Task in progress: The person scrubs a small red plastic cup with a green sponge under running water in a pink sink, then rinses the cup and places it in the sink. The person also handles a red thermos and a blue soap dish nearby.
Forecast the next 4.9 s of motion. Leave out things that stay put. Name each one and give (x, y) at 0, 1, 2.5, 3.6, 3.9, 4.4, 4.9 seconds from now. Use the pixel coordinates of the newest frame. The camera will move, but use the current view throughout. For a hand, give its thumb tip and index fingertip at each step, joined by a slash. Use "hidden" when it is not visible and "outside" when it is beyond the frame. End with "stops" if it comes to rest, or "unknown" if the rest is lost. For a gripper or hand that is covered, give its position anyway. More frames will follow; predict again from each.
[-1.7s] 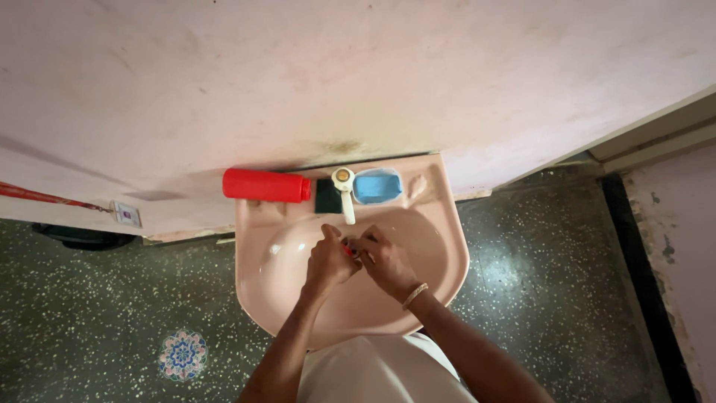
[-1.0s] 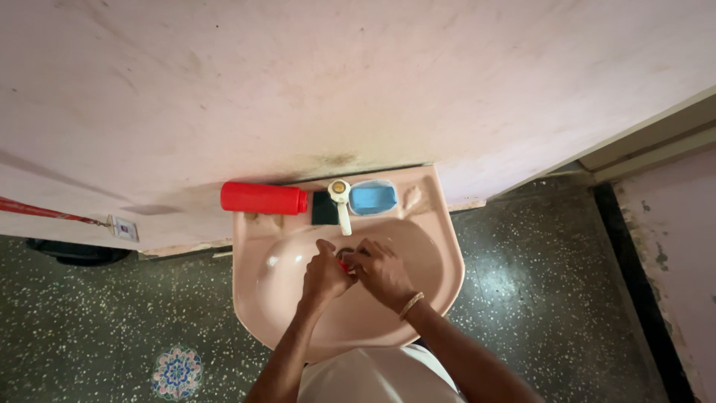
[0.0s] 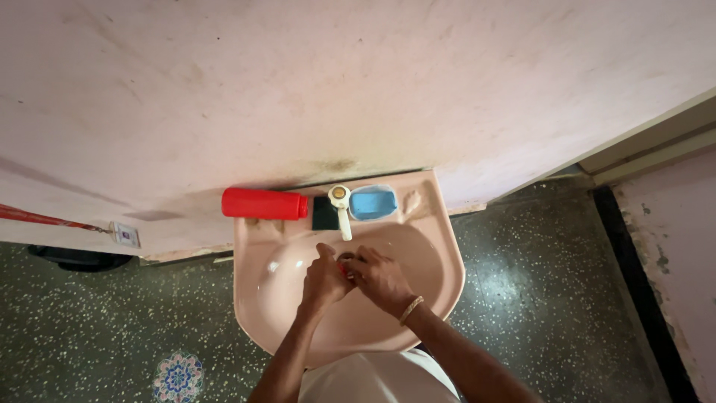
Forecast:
small worn green scrub sponge: (350, 270) (351, 272) (356, 275) (357, 280) (367, 277) (368, 276) (351, 278)
left hand: (358, 280)/(329, 252) (349, 274)/(335, 251) (344, 287)/(341, 277) (336, 267)/(349, 278) (331, 268)/(346, 280) (326, 259)/(345, 276) (324, 259)/(342, 273)
right hand: (353, 273)/(347, 267) (356, 274)/(348, 270) (371, 278)/(357, 268) (359, 284)/(351, 277) (368, 282)/(360, 273) (364, 276)/(359, 265) (351, 291)/(340, 280)

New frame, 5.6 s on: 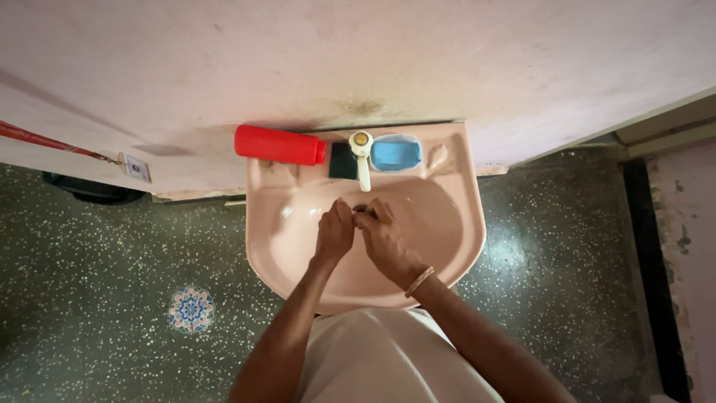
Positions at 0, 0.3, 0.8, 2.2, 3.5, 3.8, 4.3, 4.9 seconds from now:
small red plastic cup (bottle cap): (354, 217) (353, 217) (358, 218) (358, 224) (368, 219) (368, 221) (371, 224) (374, 220)
small worn green scrub sponge: (368, 214) (367, 211) hidden (366, 228) hidden hidden (383, 227) (387, 224)
left hand: (352, 213)/(346, 206) (352, 209)/(345, 203) (351, 212)/(347, 208) (352, 210)/(358, 224) (362, 211)/(364, 215) (362, 217)/(363, 215) (367, 221)/(365, 218) (369, 223)/(369, 225)
right hand: (363, 226)/(353, 219) (361, 219)/(355, 217) (360, 220)/(355, 219) (376, 245)/(358, 229) (377, 227)/(369, 216) (373, 229)/(364, 220) (376, 226)/(371, 224) (384, 221)/(380, 224)

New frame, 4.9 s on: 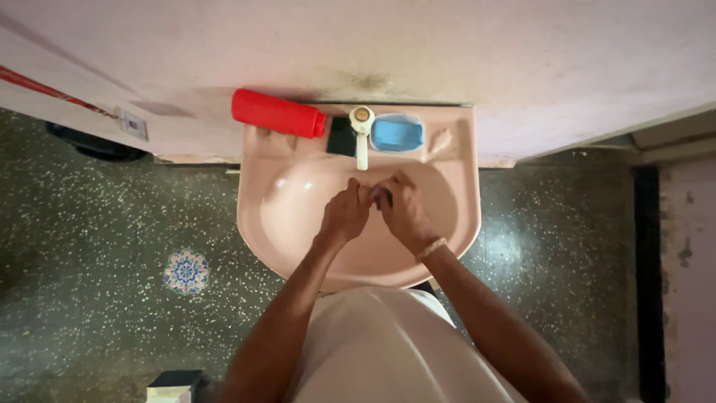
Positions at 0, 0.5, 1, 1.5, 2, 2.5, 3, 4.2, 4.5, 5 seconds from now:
small red plastic cup (bottle cap): (371, 195) (376, 207) (370, 204) (372, 200) (368, 197) (363, 201) (362, 200) (349, 189) (353, 188) (356, 190)
small worn green scrub sponge: (383, 198) (388, 207) (381, 207) (377, 202) (378, 205) (385, 199) (382, 196) (376, 191) (369, 192) (383, 198)
left hand: (366, 197)/(366, 199) (370, 198)/(364, 196) (366, 195)/(357, 191) (368, 196)/(363, 195) (357, 181)/(363, 202) (355, 184)/(361, 190) (359, 190)/(355, 190) (336, 171)/(352, 197) (339, 170)/(353, 188) (340, 170)/(366, 190)
right hand: (379, 195)/(375, 197) (385, 201)/(383, 204) (377, 201)/(371, 201) (368, 201)/(366, 198) (368, 201)/(368, 199) (378, 193)/(375, 191) (377, 194)/(377, 189) (371, 191)/(375, 181) (360, 194)/(358, 181) (376, 200)/(377, 192)

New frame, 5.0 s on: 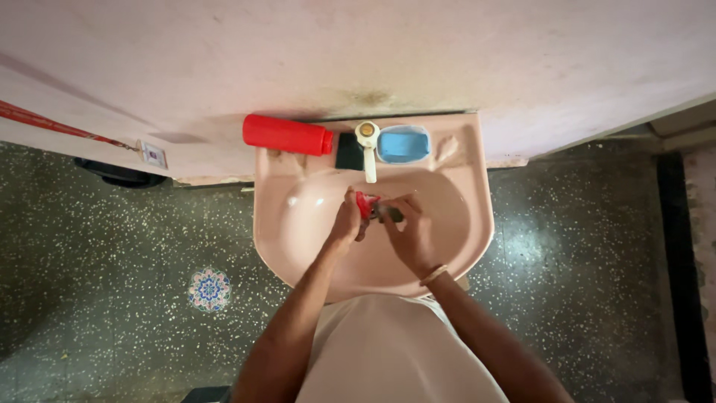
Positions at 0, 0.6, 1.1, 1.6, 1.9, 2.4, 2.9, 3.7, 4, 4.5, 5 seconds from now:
small red plastic cup (bottle cap): (365, 205) (366, 201) (364, 207) (364, 210) (370, 225) (369, 225) (368, 224) (366, 221) (367, 222) (368, 224) (370, 218)
small worn green scrub sponge: (390, 213) (385, 217) (386, 218) (386, 216) (385, 214) (384, 210) (390, 211) (390, 211) (390, 212) (380, 209) (372, 208)
left hand: (348, 185)/(374, 204) (352, 182)/(382, 196) (350, 189)/(371, 213) (363, 193)/(368, 217) (368, 200)/(367, 221) (366, 200)/(364, 225) (367, 202)/(372, 228) (363, 198)/(371, 224) (362, 197)/(368, 225) (362, 200)/(374, 217) (370, 198)/(371, 217)
right hand: (383, 215)/(384, 207) (380, 219)/(381, 211) (380, 217)/(383, 209) (385, 219)/(398, 215) (386, 212)/(394, 209) (384, 216)/(386, 202) (381, 214)/(378, 204) (381, 214)/(390, 179) (382, 214)/(389, 182) (379, 213)/(374, 185) (383, 211)/(366, 187)

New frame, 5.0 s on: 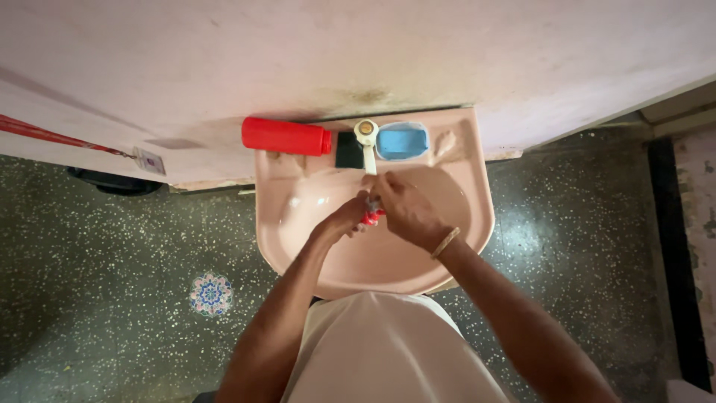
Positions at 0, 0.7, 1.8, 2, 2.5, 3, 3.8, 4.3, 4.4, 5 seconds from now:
small red plastic cup (bottle cap): (371, 215) (373, 191) (373, 199) (374, 207) (374, 214) (368, 205) (377, 199) (382, 202) stops
small worn green scrub sponge: (375, 204) (391, 206) (404, 210) (406, 207) (407, 210) (413, 206) (393, 208) stops
left hand: (371, 195)/(372, 214) (359, 180)/(377, 195) (370, 183)/(380, 203) (375, 190)/(381, 212) (369, 188)/(379, 218) (384, 218)/(366, 195) (379, 213)/(380, 179) (390, 216)/(390, 184) stops
right hand: (386, 206)/(368, 183) (383, 205)/(397, 190) (400, 209)/(408, 200) (400, 206)/(408, 197) (399, 214)/(407, 201) (413, 207)/(411, 199) (389, 211)/(387, 205) (385, 210)/(390, 203) (394, 210)/(395, 202) (391, 208)/(391, 199)

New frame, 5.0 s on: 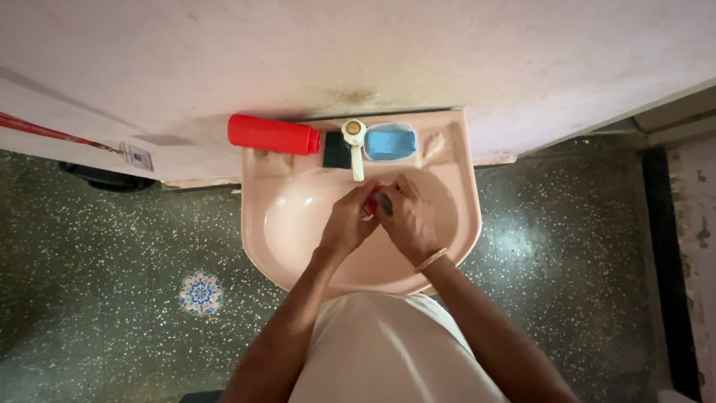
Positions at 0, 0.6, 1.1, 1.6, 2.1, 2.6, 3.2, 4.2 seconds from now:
small red plastic cup (bottle cap): (371, 204) (370, 203) (367, 201) (361, 195) (367, 201) (365, 199) (356, 197) (351, 191)
small worn green scrub sponge: (384, 204) (380, 208) (378, 205) (387, 193) (376, 204) (372, 203) (413, 194) (447, 163)
left hand: (381, 214)/(379, 182) (378, 216)/(376, 191) (376, 211)/(373, 184) (372, 204)/(365, 180) (380, 209)/(375, 184) (376, 210)/(374, 186) (371, 208)/(357, 183) (365, 204)/(351, 178)
right hand: (379, 208)/(380, 198) (376, 210)/(378, 203) (376, 205)/(377, 196) (381, 196)/(382, 186) (374, 202)/(374, 198) (373, 209)/(372, 194) (419, 191)/(416, 185) (344, 134)/(349, 109)

